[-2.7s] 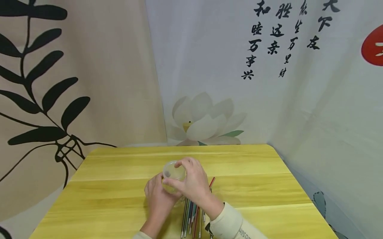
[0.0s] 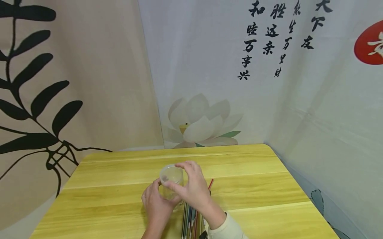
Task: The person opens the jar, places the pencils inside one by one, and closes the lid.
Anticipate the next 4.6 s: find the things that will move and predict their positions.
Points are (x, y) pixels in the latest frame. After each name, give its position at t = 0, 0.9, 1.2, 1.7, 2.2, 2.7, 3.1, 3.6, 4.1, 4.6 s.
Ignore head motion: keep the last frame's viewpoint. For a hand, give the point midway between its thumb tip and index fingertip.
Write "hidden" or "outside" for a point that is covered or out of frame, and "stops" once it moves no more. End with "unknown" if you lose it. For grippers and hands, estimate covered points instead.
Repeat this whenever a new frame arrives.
clear round jar lid: (171, 175) (171, 175) (171, 175) (171, 176) (172, 172) (222, 165) (228, 169) (222, 163) stops
right hand: (167, 174) (170, 174) (169, 174) (162, 176) (166, 171) (215, 161) (223, 166) (217, 163) (210, 172) (204, 191)

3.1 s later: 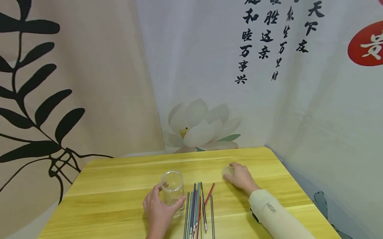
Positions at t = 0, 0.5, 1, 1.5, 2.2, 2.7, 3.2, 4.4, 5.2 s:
clear round jar lid: (228, 173) (222, 167) stops
black pencil: (212, 218) (212, 218) (212, 218) (211, 219) (239, 213) (216, 175) (191, 164) (167, 198) (167, 198)
right hand: (223, 170) (218, 167) (211, 176) (205, 195) (217, 192) (208, 158) (205, 152) (164, 189) (163, 191)

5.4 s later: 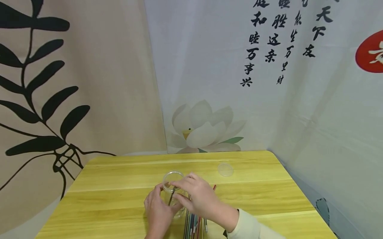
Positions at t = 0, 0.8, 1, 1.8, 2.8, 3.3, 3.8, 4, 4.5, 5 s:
black pencil: (206, 224) (206, 224) (206, 224) (206, 224) (206, 224) (215, 213) (211, 183) (200, 157) (174, 172) (178, 188)
red pencil: (215, 188) (215, 188) (207, 203) (207, 206) (218, 211) (216, 213) stops
right hand: (169, 189) (209, 178) (207, 185) (206, 193) (213, 201) (210, 210) (210, 181) (201, 154) (172, 163) (174, 172)

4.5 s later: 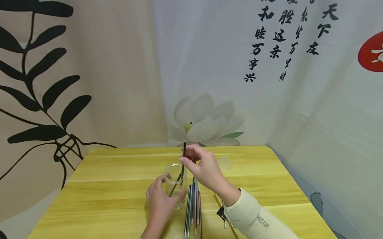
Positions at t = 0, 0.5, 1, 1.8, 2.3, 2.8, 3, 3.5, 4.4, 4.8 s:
black pencil: (183, 163) (183, 180) (174, 182) stops
yellow pencil: (228, 220) (228, 220) (228, 220) (228, 220) (230, 216) (232, 211) (225, 189) (211, 155) (199, 171) (196, 166)
right hand: (177, 156) (178, 165) (199, 169) (213, 193) (209, 192) (207, 192) (207, 174) (225, 155) (205, 160) (204, 156)

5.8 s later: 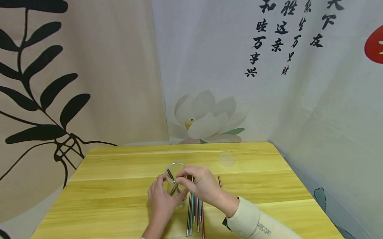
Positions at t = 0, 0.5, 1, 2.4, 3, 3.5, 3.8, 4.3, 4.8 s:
red pencil: (220, 182) (220, 182) (220, 182) (222, 202) (221, 201) (217, 178) (213, 159) (200, 158) (197, 158)
right hand: (173, 180) (173, 180) (173, 181) (213, 196) (215, 193) (211, 176) (207, 154) (202, 142) (198, 148)

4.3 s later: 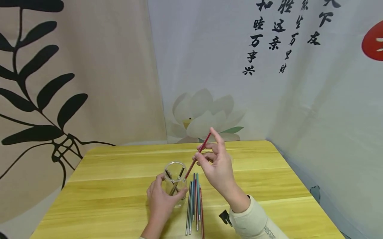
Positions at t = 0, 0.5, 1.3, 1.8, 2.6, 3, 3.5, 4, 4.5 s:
red pencil: (197, 157) (194, 157) (183, 172) (182, 173) (177, 186) (176, 188) (172, 189) (170, 186) (169, 183)
right hand: (199, 141) (196, 147) (180, 163) (178, 165) (172, 176) (172, 178) (165, 180) (161, 183) (160, 177)

